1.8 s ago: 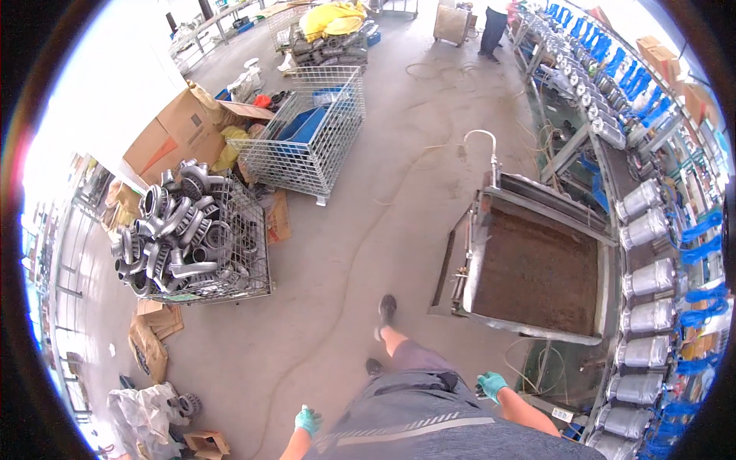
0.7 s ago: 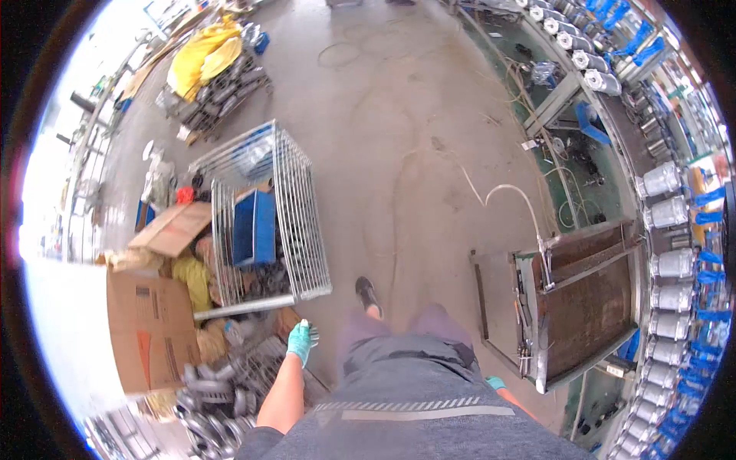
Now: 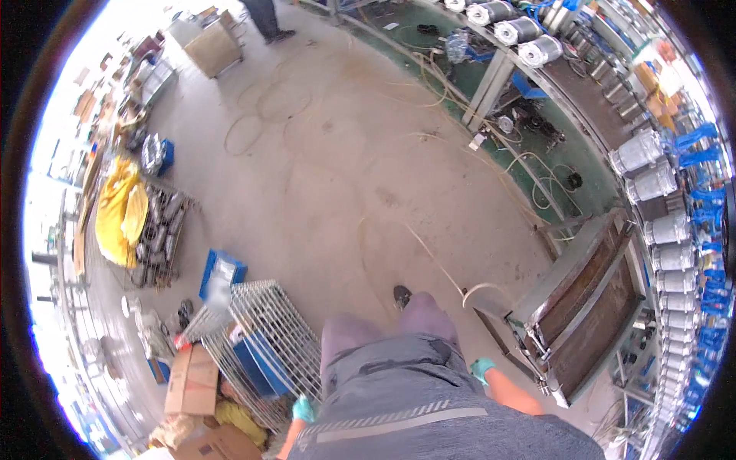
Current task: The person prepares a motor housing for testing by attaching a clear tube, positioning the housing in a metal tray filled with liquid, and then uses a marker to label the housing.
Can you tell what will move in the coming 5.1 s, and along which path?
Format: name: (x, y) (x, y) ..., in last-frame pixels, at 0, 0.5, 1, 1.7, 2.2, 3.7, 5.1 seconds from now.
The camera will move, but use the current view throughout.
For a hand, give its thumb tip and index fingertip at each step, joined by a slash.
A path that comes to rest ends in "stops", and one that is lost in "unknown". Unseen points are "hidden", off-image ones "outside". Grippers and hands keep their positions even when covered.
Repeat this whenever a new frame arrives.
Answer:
silver motor housing: (638, 151) (638, 151) (638, 151) (638, 151) (638, 151) (638, 151) (620, 211)
coiled blue power cable: (696, 138) (696, 138) (696, 138) (696, 138) (696, 138) (655, 99) (633, 135)
left hand: (300, 391)/(309, 393) (252, 276)/(260, 281) (281, 139)/(284, 146) (453, 72)/(450, 79) (635, 105)/(636, 110) (639, 96)/(640, 98) (664, 175)/(656, 173)
right hand: (469, 372)/(470, 371) (435, 315)/(432, 321) (388, 294)/(383, 297) (480, 229)/(476, 230) (476, 238)/(473, 235) (486, 246)/(477, 246) (607, 250)/(602, 247)

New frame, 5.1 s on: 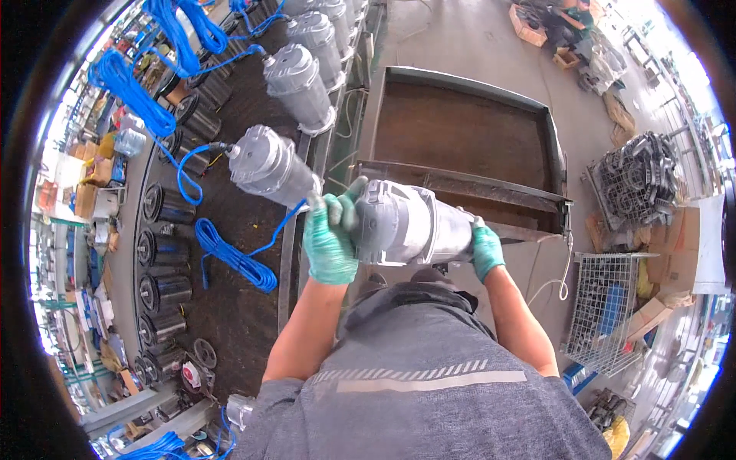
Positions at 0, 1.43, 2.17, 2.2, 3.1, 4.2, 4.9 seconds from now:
silver motor housing: (412, 225) (450, 203) (451, 205) (451, 206) (436, 202) (432, 207) (452, 203)
coiled blue power cable: (236, 256) (236, 256) (271, 236) (272, 235) (278, 240) stops
short metal air fitting: hidden hidden hidden hidden hidden (544, 204) (514, 188)
left hand: (308, 192)/(332, 219) (306, 233)/(294, 221) (343, 225)/(330, 203) (344, 223)/(333, 201) (411, 201)/(396, 199) (412, 204)/(398, 202) (420, 205)/(405, 201)
right hand: (476, 216)/(461, 215) (510, 190)/(510, 203) (509, 192)/(508, 205) (510, 192)/(509, 205) (504, 197)/(506, 199) (549, 217)/(550, 208) (522, 200)/(517, 194)

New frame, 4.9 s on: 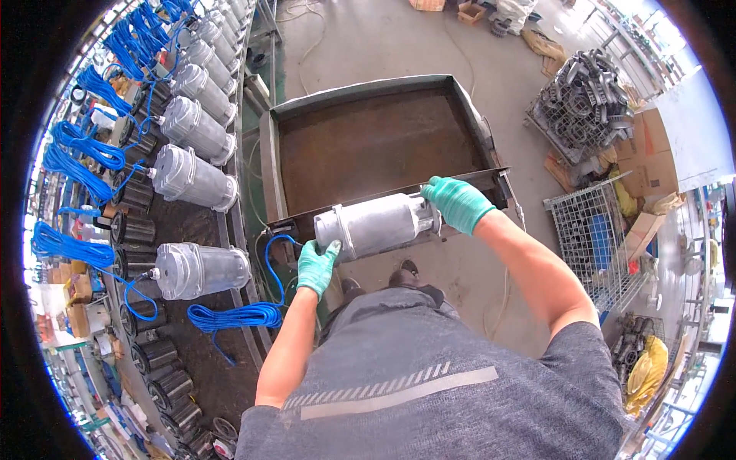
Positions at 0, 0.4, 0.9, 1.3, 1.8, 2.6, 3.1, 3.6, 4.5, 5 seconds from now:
right hand: (439, 200)/(431, 195) (437, 196)/(434, 192) (432, 195)/(438, 194) (431, 195)/(439, 190) (430, 199)/(428, 190) (435, 205)/(429, 200) (429, 202)/(429, 194) (423, 203)/(421, 192) (421, 201)/(433, 197) (416, 193)/(429, 198)

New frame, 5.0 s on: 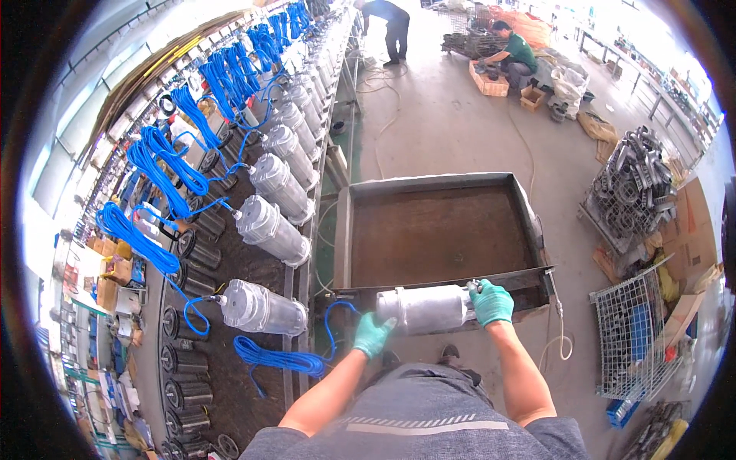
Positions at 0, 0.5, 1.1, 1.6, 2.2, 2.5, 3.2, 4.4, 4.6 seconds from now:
clear air tube with metal nozzle: (559, 306) (561, 307) (542, 280) (505, 298) (523, 301) (530, 300) (534, 307) (556, 280) (558, 284)
right hand: (469, 285)/(480, 290) (551, 305)/(569, 299) (531, 274)/(533, 256) (480, 292)/(485, 285) (474, 291)/(481, 284) (474, 289)/(482, 284) (476, 289)/(481, 283) (546, 273)/(552, 270) (545, 274)/(554, 270)

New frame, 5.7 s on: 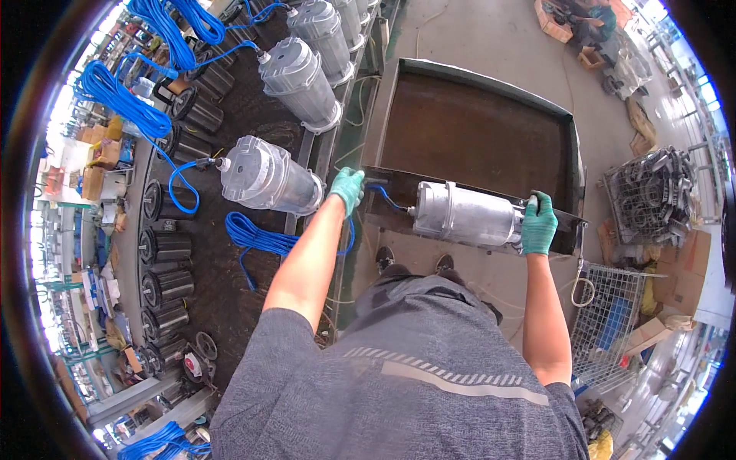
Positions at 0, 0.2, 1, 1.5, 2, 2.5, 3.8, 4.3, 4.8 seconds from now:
metal socket wrench: (370, 181) (372, 182) (400, 205) (401, 205) (402, 205) (397, 205) stops
left hand: (363, 171)/(360, 174) (364, 177)/(363, 177) (393, 196)/(395, 202) (398, 207)/(399, 186) (396, 205)/(399, 191) (392, 213)/(396, 192) (389, 216)/(382, 213) (396, 194)/(393, 209) (391, 219)/(382, 212)

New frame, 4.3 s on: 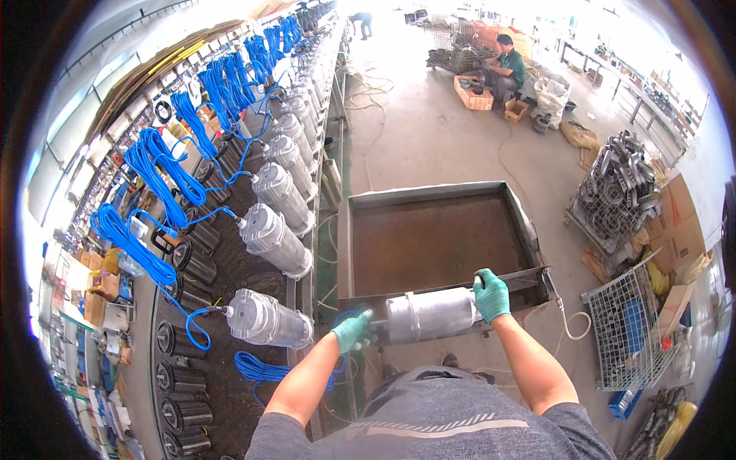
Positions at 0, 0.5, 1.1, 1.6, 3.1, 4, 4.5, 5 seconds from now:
clear air tube with metal nozzle: (559, 301) (559, 301) (559, 301) (547, 298) (359, 365) (354, 370) (357, 366) (496, 334)
metal socket wrench: (375, 323) (374, 325) (365, 325) (368, 325) (373, 327) (373, 328) (373, 327) (393, 312)
left hand: (372, 314)/(374, 328) (374, 336)/(367, 332) (363, 335)/(352, 319) (355, 334)/(341, 319) (351, 320)/(356, 327) (356, 320)/(360, 328) (350, 317)/(354, 323) (483, 288)/(485, 280)
right hand: (477, 278)/(478, 275) (475, 279)/(476, 276) (487, 273)/(487, 268) (543, 298)/(544, 297) (479, 295)/(480, 285) (482, 297)/(478, 293) (479, 299)/(479, 288) (489, 339)/(494, 323)

